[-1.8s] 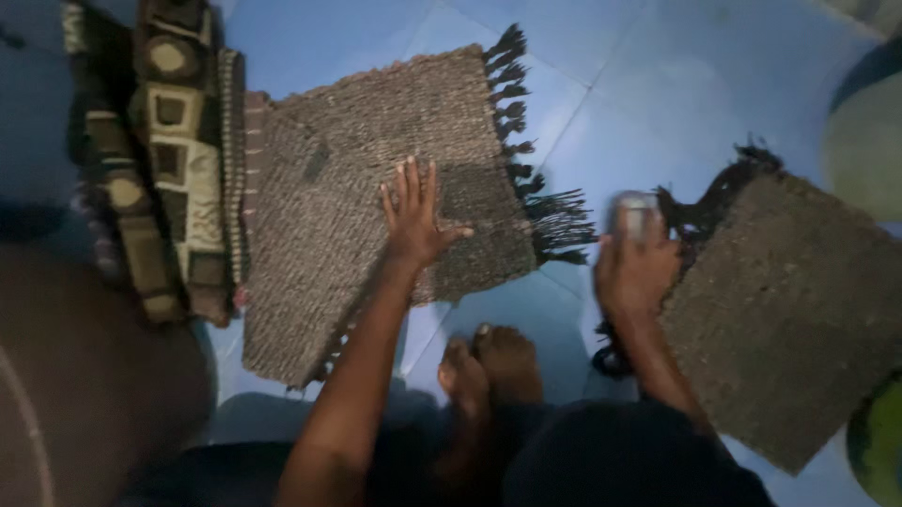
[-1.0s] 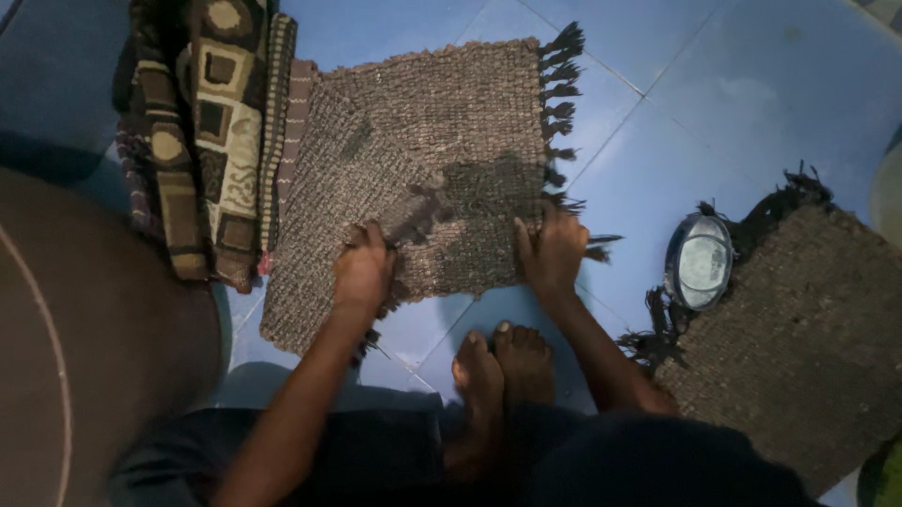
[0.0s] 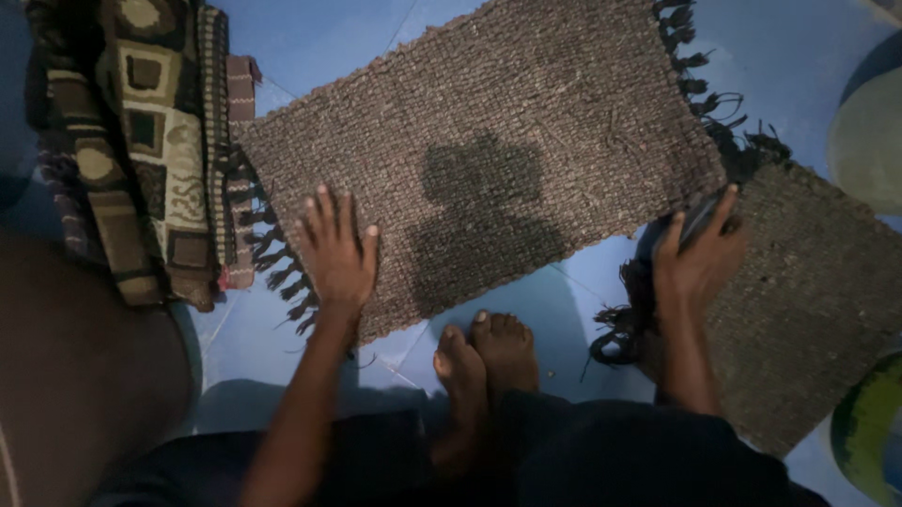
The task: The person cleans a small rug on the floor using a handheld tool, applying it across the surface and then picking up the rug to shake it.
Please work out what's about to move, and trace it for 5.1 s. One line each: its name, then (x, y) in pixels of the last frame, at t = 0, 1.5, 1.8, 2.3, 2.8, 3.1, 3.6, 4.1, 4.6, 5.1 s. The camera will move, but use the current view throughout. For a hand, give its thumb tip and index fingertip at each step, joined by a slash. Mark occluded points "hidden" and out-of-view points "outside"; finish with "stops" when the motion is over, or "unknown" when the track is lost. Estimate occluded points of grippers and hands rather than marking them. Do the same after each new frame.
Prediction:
oval silver-blue scrub brush: (698, 225) (439, 206) (353, 259) (644, 132) (429, 179) (345, 224) (607, 91) (436, 137) (518, 96) (663, 25)
left hand: (373, 224)/(341, 191) (336, 257)/(295, 236) (330, 260)/(301, 235) (332, 258)/(300, 234) (331, 262)/(297, 236) (327, 260)/(293, 235) (326, 259)/(291, 234) (321, 236)/(289, 226) (330, 226)/(296, 198) (338, 223)/(299, 198)
right hand: (678, 217)/(737, 189) (433, 221)/(433, 182) (349, 286)/(324, 255) (617, 130)/(627, 86) (427, 195)/(446, 160) (354, 246)/(333, 203) (591, 100)/(611, 52) (434, 142)/(444, 123) (507, 101)/(536, 67) (655, 48)/(680, 3)

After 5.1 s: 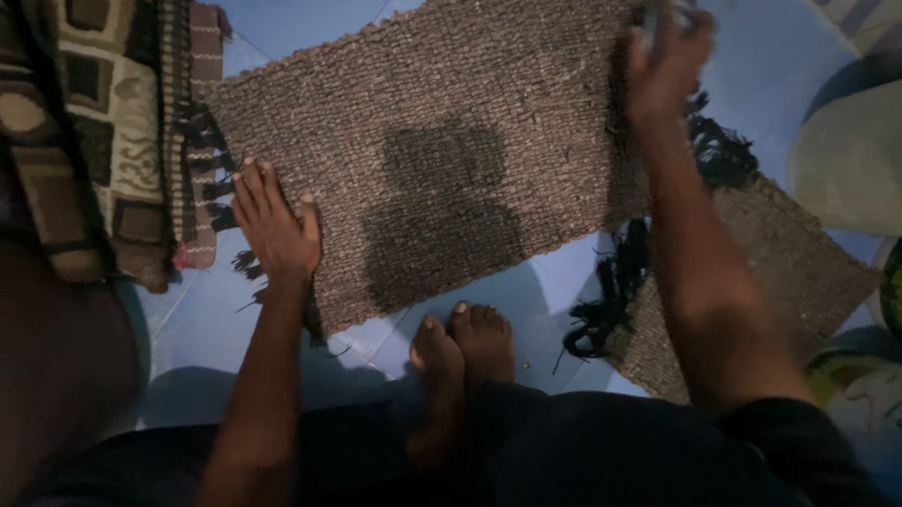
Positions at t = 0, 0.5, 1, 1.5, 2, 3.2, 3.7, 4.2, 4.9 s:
oval silver-blue scrub brush: (667, 20) (318, 137) (637, 22) (374, 40) (461, 17) hidden hidden hidden (693, 61)
left hand: (308, 194)/(265, 163) (295, 184)/(262, 146) (305, 183)/(270, 144) (301, 181)/(254, 144) (298, 180)/(248, 141) (301, 179)/(256, 145) stops
right hand: (641, 50)/(670, 8) (336, 172)/(308, 123) (611, 69)/(622, 4) (358, 82)/(359, 24) (453, 33)/outside (617, 2)/(614, 17) (611, 39)/(613, 39) unknown

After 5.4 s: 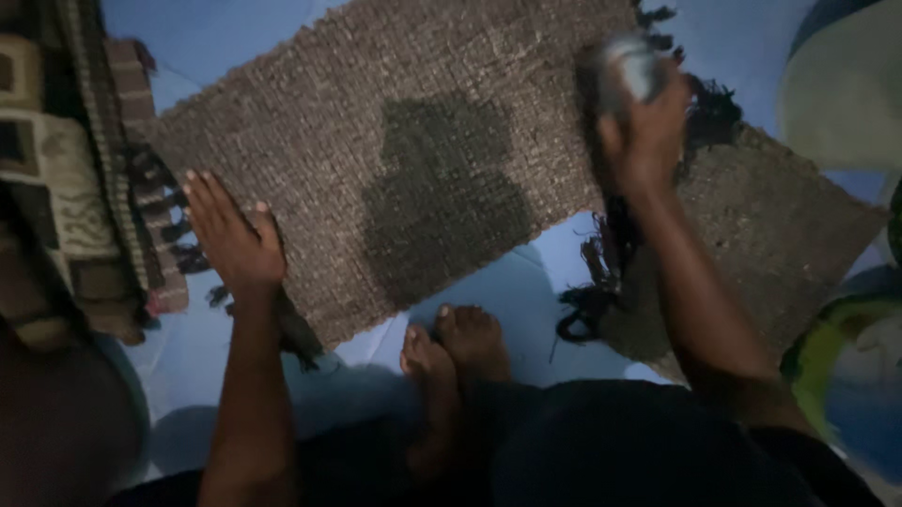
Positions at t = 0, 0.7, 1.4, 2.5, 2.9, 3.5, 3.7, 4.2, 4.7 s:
oval silver-blue scrub brush: (633, 73) (669, 114) (590, 150) (494, 174) (477, 148) (530, 78) (455, 107) (509, 37) outside
right hand: (616, 119)/(628, 70) (627, 155)/(654, 108) (567, 190)/(568, 143) (493, 175)/(513, 148) (475, 160)/(494, 127) (496, 130)/(505, 76) (466, 138)/(453, 94) (479, 59)/(493, 42) (459, 18)/outside

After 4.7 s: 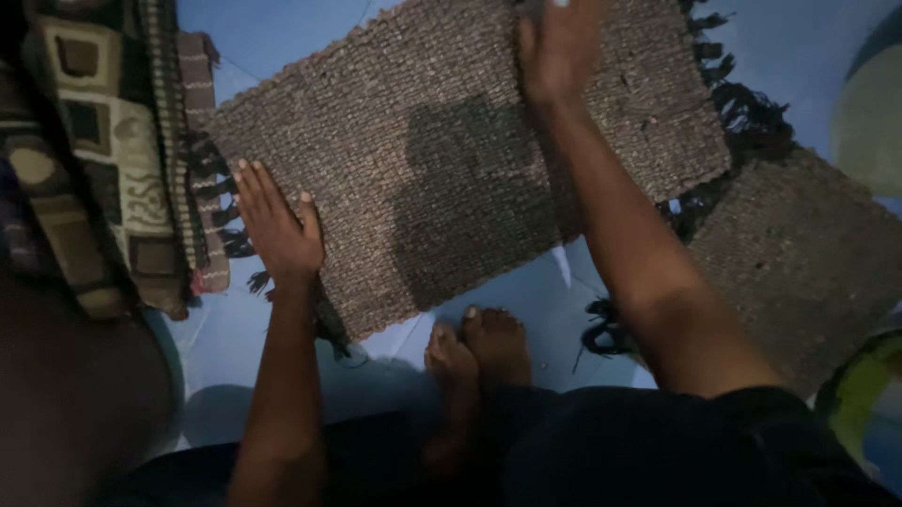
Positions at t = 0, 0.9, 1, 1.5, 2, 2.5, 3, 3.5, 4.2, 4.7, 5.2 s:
oval silver-blue scrub brush: (555, 4) (384, 34) (400, 28) (446, 20) (460, 62) (428, 132) (473, 151) (505, 153) (486, 193) (489, 215) (444, 267)
left hand: (303, 192)/(256, 161) (321, 188)/(266, 161) (321, 188)/(266, 161) (330, 189)/(274, 162) (328, 191)/(271, 164) (327, 185)/(269, 159) (328, 184)/(270, 158) (330, 186)/(272, 158) (340, 214)/(295, 185) (369, 266)/(287, 228) (364, 285)/(308, 247)
right hand: (516, 27)/outside (399, 37)/(406, 15) (408, 32)/(411, 16) (423, 61)/(426, 10) (437, 108)/(438, 66) (440, 161)/(432, 113) (463, 189)/(461, 142) (480, 196)/(482, 145) (469, 220)/(477, 181) (470, 245)/(479, 204) (529, 252)/(544, 214)

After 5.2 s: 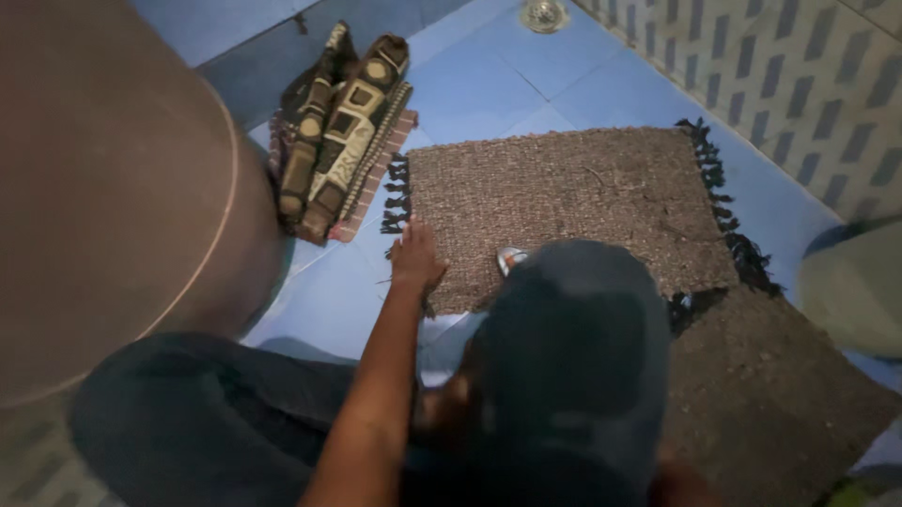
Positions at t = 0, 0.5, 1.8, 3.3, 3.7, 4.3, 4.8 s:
oval silver-blue scrub brush: (512, 261) (570, 223) (615, 229) (484, 199) (486, 201) (462, 192) (433, 186)
left hand: (446, 264)/(425, 224) (454, 244)/(430, 206) (437, 247)/(418, 205) (428, 219)/(413, 193) (427, 220)/(412, 194) (434, 216)/(413, 195) (430, 214)/(418, 187)
right hand: (572, 267)/(590, 242) (571, 239)/(591, 210) (665, 206)/(696, 192) (464, 218)/(476, 188) (465, 218)/(475, 188) (452, 213)/(454, 181) (437, 210)/(429, 177)

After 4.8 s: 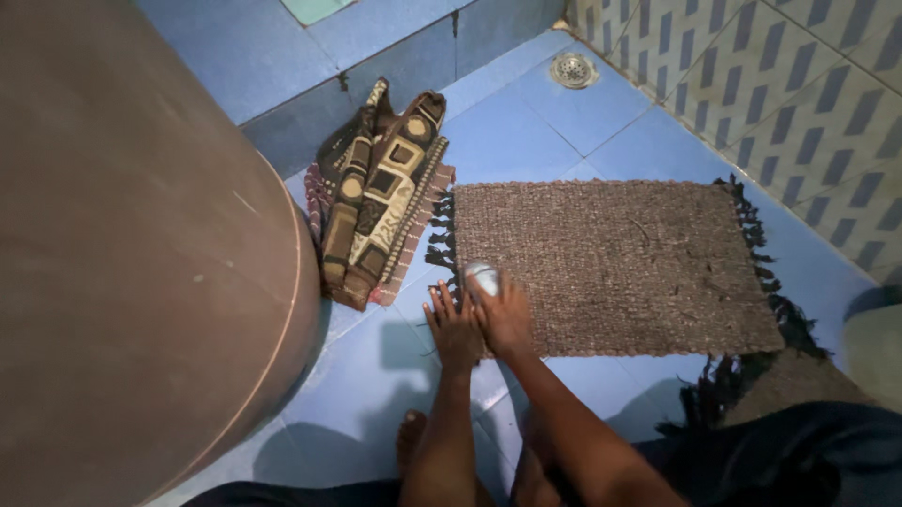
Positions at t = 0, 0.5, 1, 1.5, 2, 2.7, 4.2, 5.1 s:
oval silver-blue scrub brush: (482, 283) (482, 263) (473, 246) (462, 224) (486, 195) (481, 178) (811, 421) (758, 415)
left hand: (476, 308)/(464, 282) (475, 313)/(458, 279) (489, 331)/(456, 282) (497, 322)/(456, 277) (502, 315)/(457, 274) (501, 318)/(459, 278) (500, 337)/(451, 315) (479, 254)/(464, 248)
right hand: (486, 306)/(479, 274) (472, 282)/(478, 251) (470, 270)/(472, 237) (467, 253)/(463, 220) (477, 218)/(486, 186) (489, 202)/(490, 183) (721, 371)/(742, 357) (616, 353)/(631, 309)

